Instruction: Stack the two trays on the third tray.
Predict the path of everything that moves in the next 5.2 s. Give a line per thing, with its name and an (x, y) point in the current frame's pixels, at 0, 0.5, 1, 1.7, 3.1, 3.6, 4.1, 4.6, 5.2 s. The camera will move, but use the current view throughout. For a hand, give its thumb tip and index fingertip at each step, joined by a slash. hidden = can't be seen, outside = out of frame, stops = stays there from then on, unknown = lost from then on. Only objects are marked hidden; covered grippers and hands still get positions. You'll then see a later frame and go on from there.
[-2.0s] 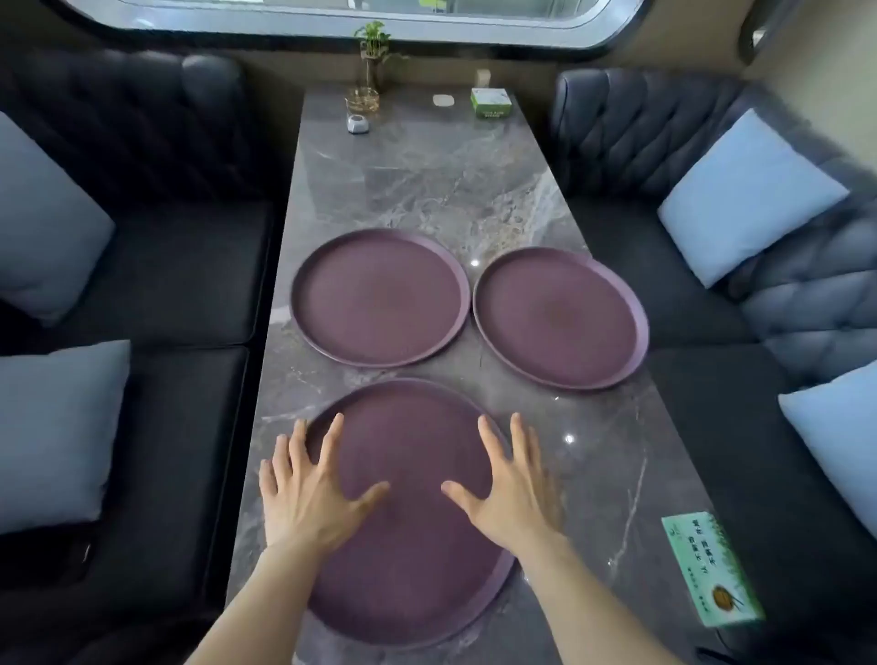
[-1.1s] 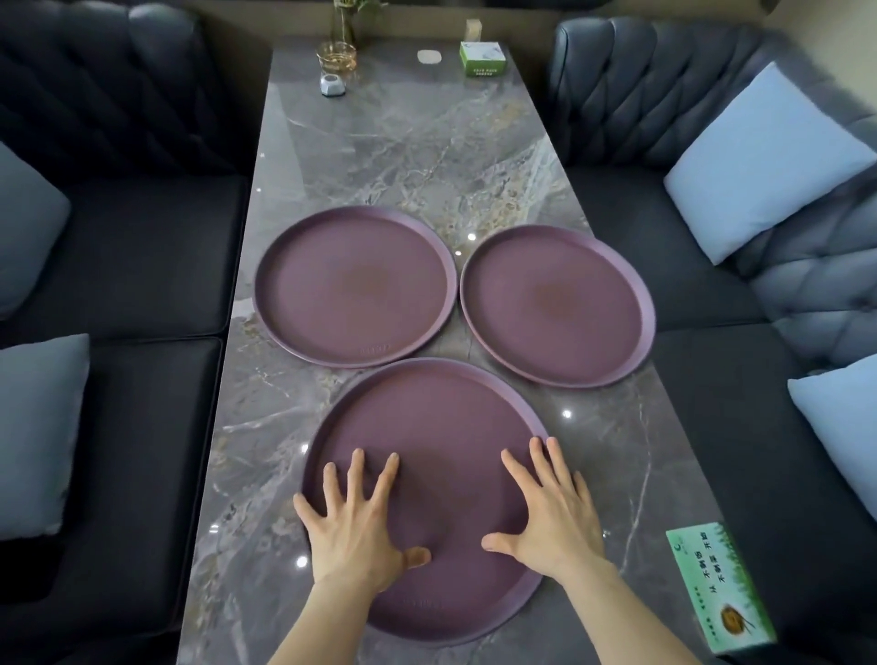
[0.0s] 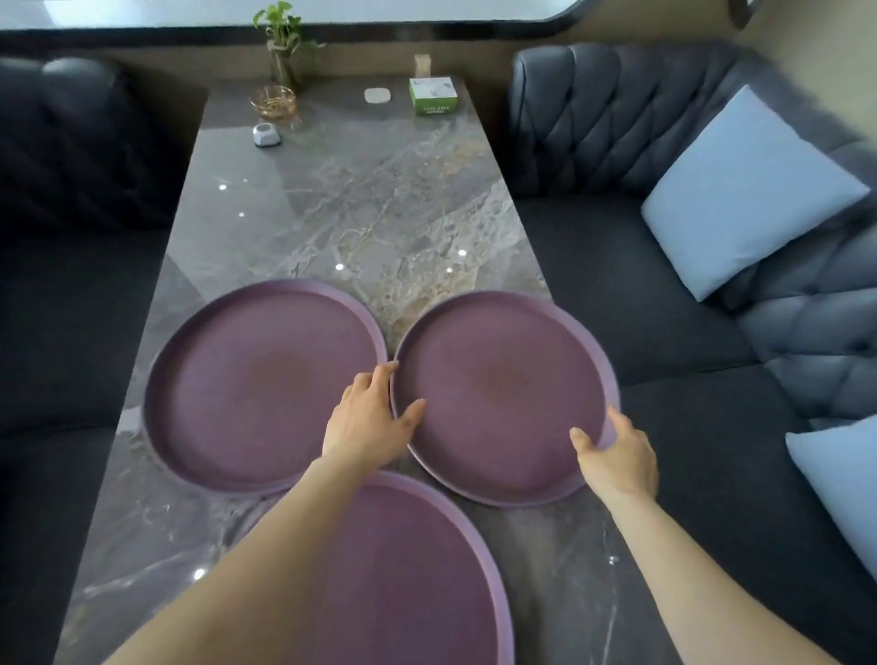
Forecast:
round purple tray: (504, 396) (504, 405) (497, 410) (446, 454) (390, 596) (404, 583) stops
round purple tray: (265, 384) (265, 384) (265, 384) (265, 384) (265, 384) (265, 384) (265, 384) (267, 383) (266, 418)
left hand: (422, 399)/(396, 361) (440, 367)/(397, 340) (455, 363)/(410, 327) (332, 393)/(317, 389) (198, 657)/(179, 649) (192, 572)/(180, 590) (192, 430)/(133, 442) (188, 426)/(161, 420) (102, 438)/(92, 443)
right hand: (575, 427)/(612, 405) (597, 401)/(621, 388) (624, 417)/(621, 387) (589, 428)/(589, 406) (516, 613)/(506, 566) (478, 517)/(488, 490) (368, 392)/(400, 358) (362, 359)/(394, 338) (399, 397)/(405, 364)

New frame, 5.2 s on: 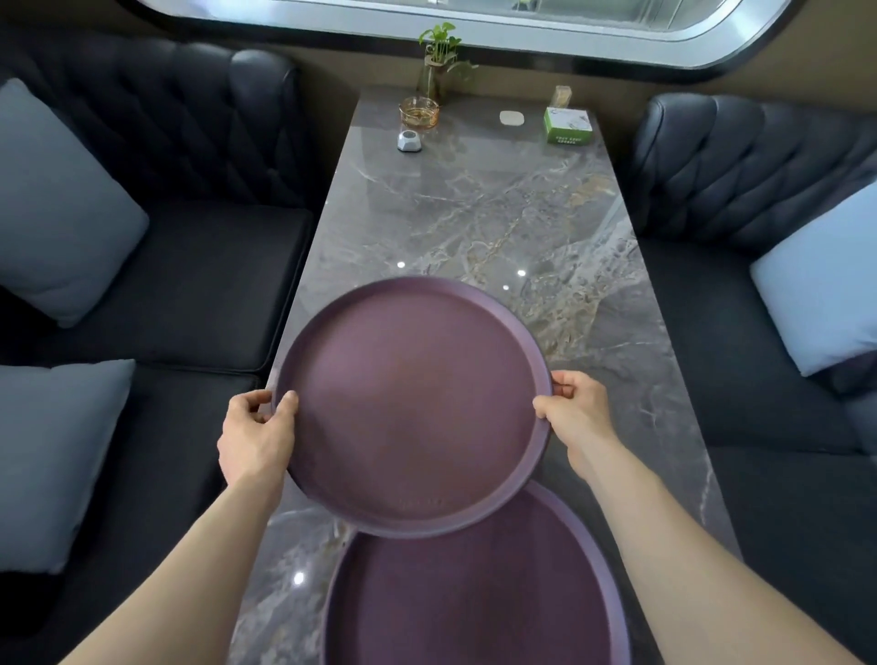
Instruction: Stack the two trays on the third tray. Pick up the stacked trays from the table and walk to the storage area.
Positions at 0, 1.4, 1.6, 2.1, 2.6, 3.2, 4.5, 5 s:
round purple tray: (412, 404) (474, 653) (474, 648) (473, 637) (501, 542) (599, 339) outside hidden
left hand: (288, 392)/(274, 394) (336, 625)/(330, 612) (342, 621)/(327, 606) (375, 606)/(331, 580) (400, 522)/(357, 504) (471, 269)/(377, 241) (845, 563)/(600, 242) unknown
right hand: (540, 413)/(543, 382) (631, 645)/(630, 612) (632, 642)/(626, 620) (591, 637)/(625, 644) (625, 525)/(648, 524) (801, 292)/(819, 292) unknown

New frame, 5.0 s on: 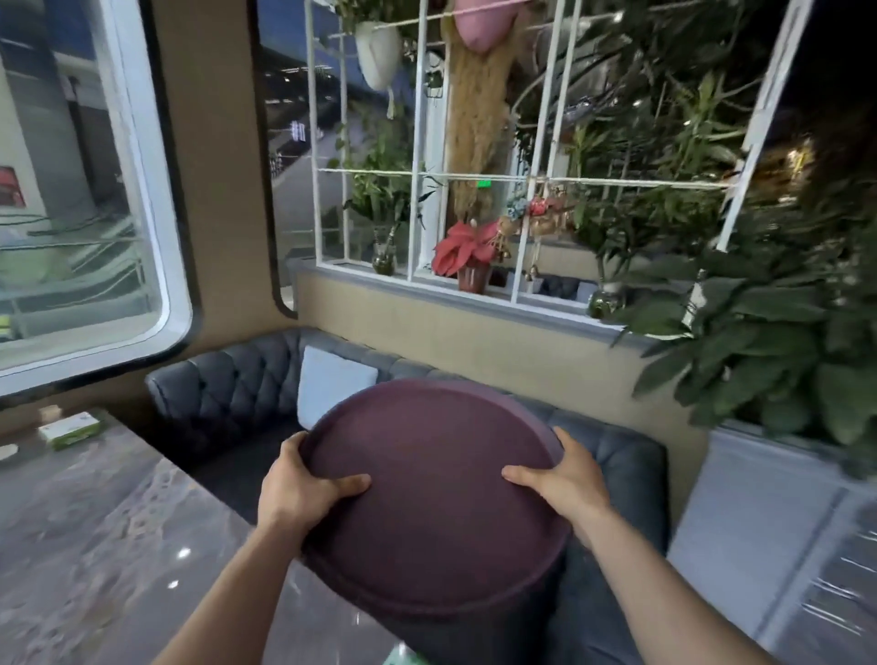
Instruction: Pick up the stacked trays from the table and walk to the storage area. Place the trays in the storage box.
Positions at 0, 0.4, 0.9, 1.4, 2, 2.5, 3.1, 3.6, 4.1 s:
round purple tray: (434, 495) (719, 537) outside hidden hidden hidden hidden hidden hidden
left hand: (373, 481)/(309, 435) (655, 498)/(578, 440) outside outside unknown
right hand: (504, 470)/(540, 429) (827, 545)/(872, 525) outside unknown

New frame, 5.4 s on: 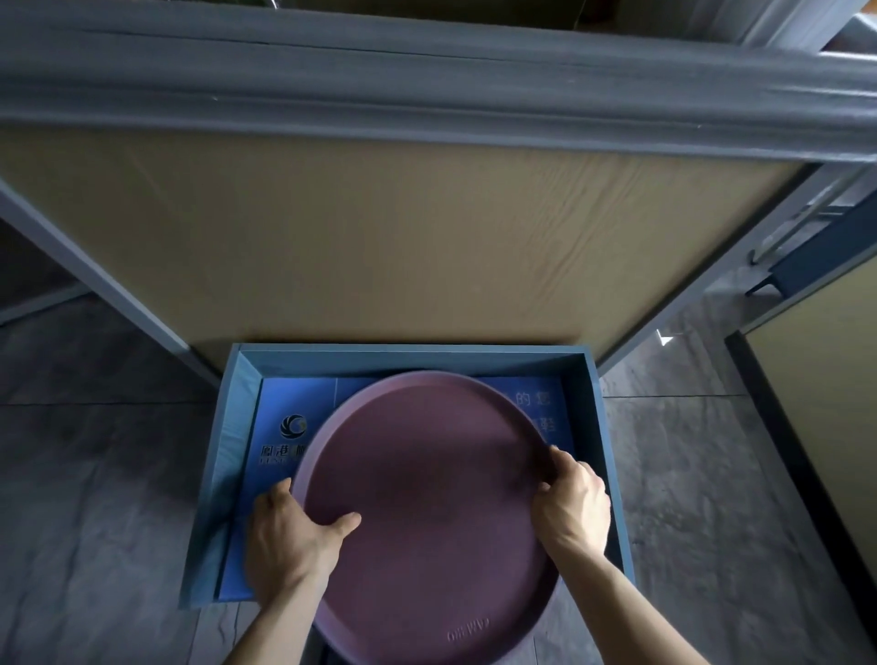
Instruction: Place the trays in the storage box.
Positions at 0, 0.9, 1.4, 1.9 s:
left hand: (365, 518)/(285, 487) (354, 523)/(288, 490) (416, 568)/(365, 458) (435, 594)/(395, 468)
right hand: (552, 484)/(554, 441) (537, 508)/(558, 476) (480, 549)/(514, 457) (481, 592)/(496, 465)

